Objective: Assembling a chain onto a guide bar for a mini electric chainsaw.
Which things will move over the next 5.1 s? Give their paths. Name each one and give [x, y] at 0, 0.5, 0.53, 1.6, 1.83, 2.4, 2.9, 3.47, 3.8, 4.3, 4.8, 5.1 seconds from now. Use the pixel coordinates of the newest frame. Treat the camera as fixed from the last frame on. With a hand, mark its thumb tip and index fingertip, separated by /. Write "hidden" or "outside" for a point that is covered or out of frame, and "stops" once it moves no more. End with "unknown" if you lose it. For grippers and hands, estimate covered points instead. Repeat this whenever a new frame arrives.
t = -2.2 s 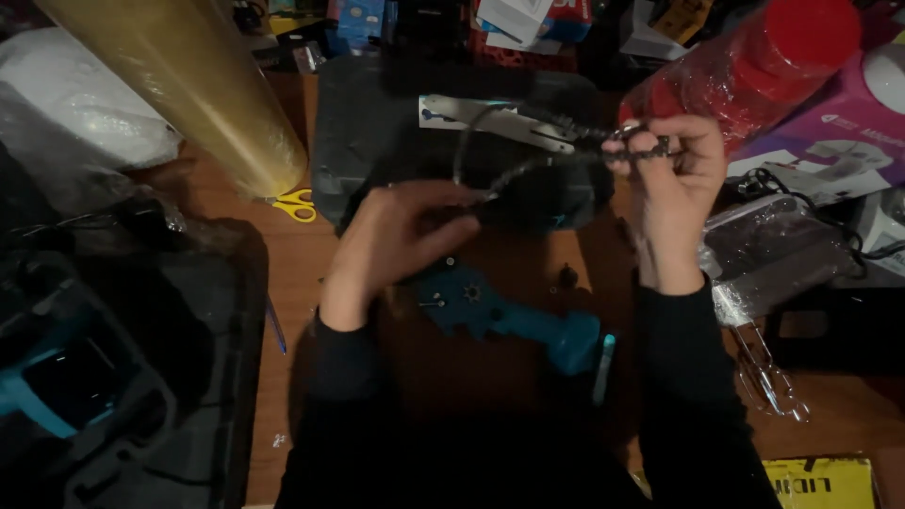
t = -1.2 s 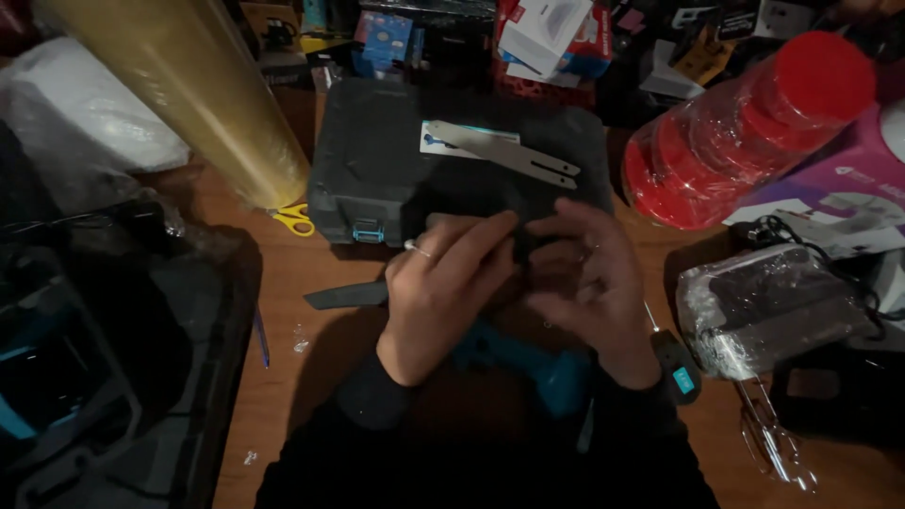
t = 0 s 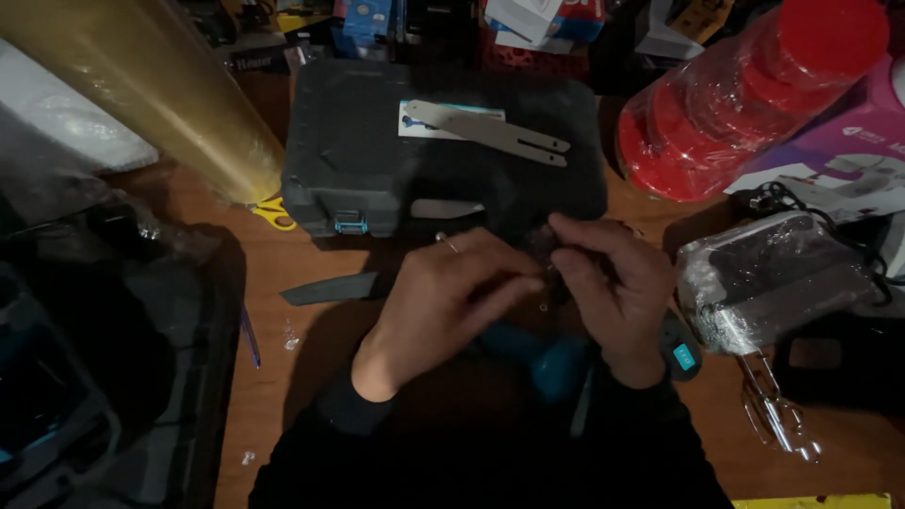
metal saw chain loop: [544, 254] [534, 246] [535, 248] [524, 248] [539, 244] [541, 202] [521, 206] [500, 197] [507, 201] [504, 201] [497, 201] [496, 195]
left hand: [532, 290]/[534, 271] [507, 272]/[505, 236] [511, 276]/[508, 239] [503, 257]/[507, 240] [513, 257]/[521, 236] [521, 211]/[504, 185] [504, 224]/[481, 187] [489, 215]/[470, 195] [490, 217]/[482, 193] [490, 217]/[475, 181] [490, 217]/[483, 185] [489, 215]/[482, 179]
right hand: [561, 249]/[565, 218] [573, 243]/[587, 216] [569, 243]/[581, 217] [542, 266]/[542, 252] [574, 242]/[571, 231] [571, 195]/[564, 188] [548, 199]/[543, 194] [529, 195]/[523, 187] [537, 197]/[535, 186] [530, 206]/[534, 191] [500, 227]/[520, 216] [497, 235]/[516, 224]

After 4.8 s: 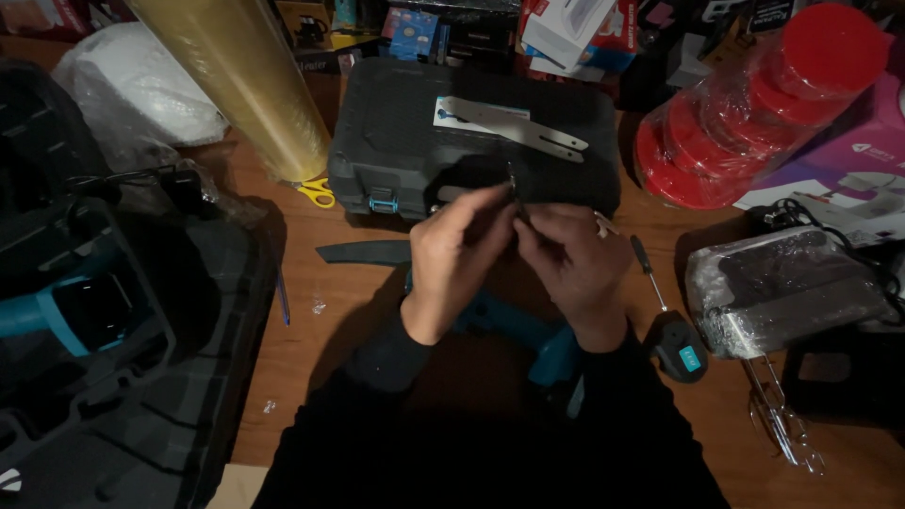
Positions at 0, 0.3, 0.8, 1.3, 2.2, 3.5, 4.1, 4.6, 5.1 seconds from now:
metal saw chain loop: [516, 198] [516, 192] [537, 211] [543, 219] [567, 219] [469, 193] [462, 207] [474, 197] [477, 201]
left hand: [508, 213]/[504, 182] [508, 210]/[504, 176] [530, 237]/[520, 189] [518, 225]/[512, 194] [534, 251]/[535, 232] [413, 187]/[428, 179] [371, 166]/[395, 169] [384, 155]/[394, 164] [377, 158]/[390, 162]
right hand: [517, 223]/[536, 212] [514, 231]/[531, 219] [546, 219]/[563, 215] [564, 217]/[581, 212] [591, 208]/[611, 205] [508, 251]/[531, 243] [561, 215]/[579, 200] [590, 200]/[600, 195] [590, 196]/[596, 192]

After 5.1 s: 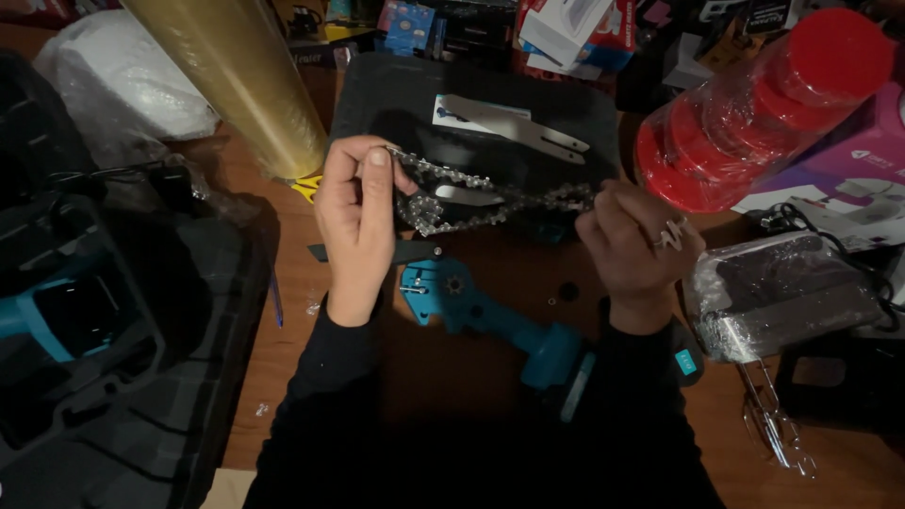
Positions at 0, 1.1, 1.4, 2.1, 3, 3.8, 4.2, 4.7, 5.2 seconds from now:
metal saw chain loop: [481, 198] [511, 223] [510, 223] [502, 199] [535, 271] [547, 236] [504, 257] [507, 236] [529, 225]
left hand: [380, 153]/[393, 157] [475, 261]/[461, 226] [466, 255]/[453, 213] [452, 196]/[452, 183] [488, 282]/[503, 252] [485, 253]/[491, 237] [491, 243]/[487, 234] [495, 228]/[495, 212] [508, 243]/[501, 185]
right hand: [594, 195]/[601, 191] [629, 185]/[636, 182] [625, 186]/[633, 186] [609, 195]/[616, 205] [609, 297]/[627, 275] [634, 193]/[656, 182] [570, 201]/[570, 188] [519, 293]/[525, 242] [531, 265]/[555, 217]

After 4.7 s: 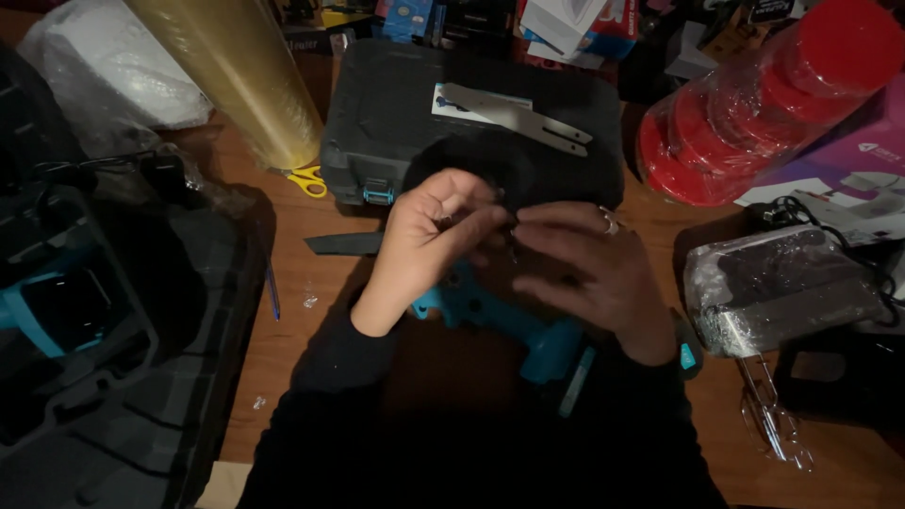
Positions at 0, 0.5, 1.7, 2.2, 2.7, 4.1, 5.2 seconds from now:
metal saw chain loop: [506, 226] [529, 214] [529, 207] [514, 189] [515, 199] [543, 226] [528, 232]
left hand: [494, 218]/[494, 201] [507, 233]/[500, 174] [510, 235]/[509, 151] [504, 224]/[493, 141] [502, 229]/[482, 138] [501, 241]/[525, 201] [512, 248]/[515, 229]
right hand: [518, 284]/[525, 232] [531, 256]/[556, 206] [541, 233]/[550, 221] [532, 230]/[539, 204] [530, 235]/[542, 220] [583, 214]/[586, 208] [551, 238]/[555, 233]

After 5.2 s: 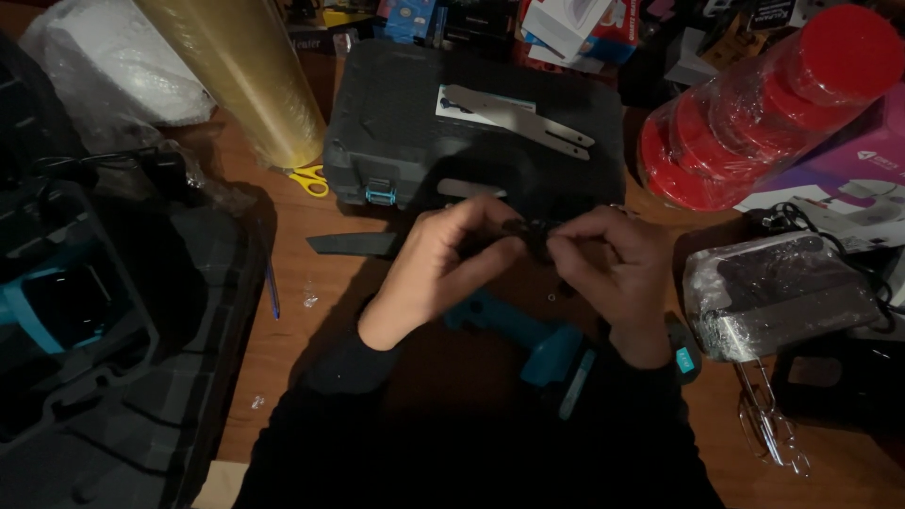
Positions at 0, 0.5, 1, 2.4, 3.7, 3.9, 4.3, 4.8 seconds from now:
metal saw chain loop: [533, 233] [516, 226] [496, 233] [488, 219] [538, 240] [541, 234] [567, 236] [576, 235]
left hand: [517, 249]/[520, 231] [495, 217]/[500, 200] [476, 205]/[482, 197] [457, 180]/[455, 178] [510, 233]/[505, 211] [519, 236]/[516, 197] [531, 259]/[527, 236] [539, 274]/[522, 259]
right hand: [555, 240]/[560, 236] [574, 226]/[578, 224] [565, 236]/[553, 226] [540, 239]/[533, 188] [558, 259]/[547, 209] [558, 258]/[548, 202] [568, 253]/[575, 200] [571, 250]/[590, 194]

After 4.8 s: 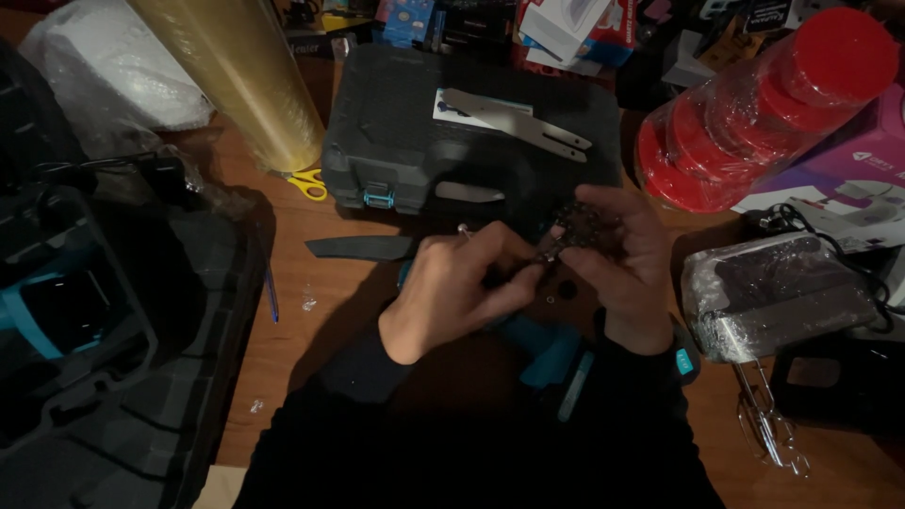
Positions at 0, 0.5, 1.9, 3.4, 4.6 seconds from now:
metal saw chain loop: [573, 235] [570, 236] [518, 225] [500, 199] [530, 198]
left hand: [536, 274]/[519, 259] [544, 274]/[529, 256] [489, 226]/[482, 221] [463, 178]/[456, 147] [456, 256]/[508, 155]
right hand: [568, 250]/[586, 194] [578, 250]/[612, 185] [556, 209]/[639, 147] [571, 185]/[577, 176] [550, 223]/[547, 188]

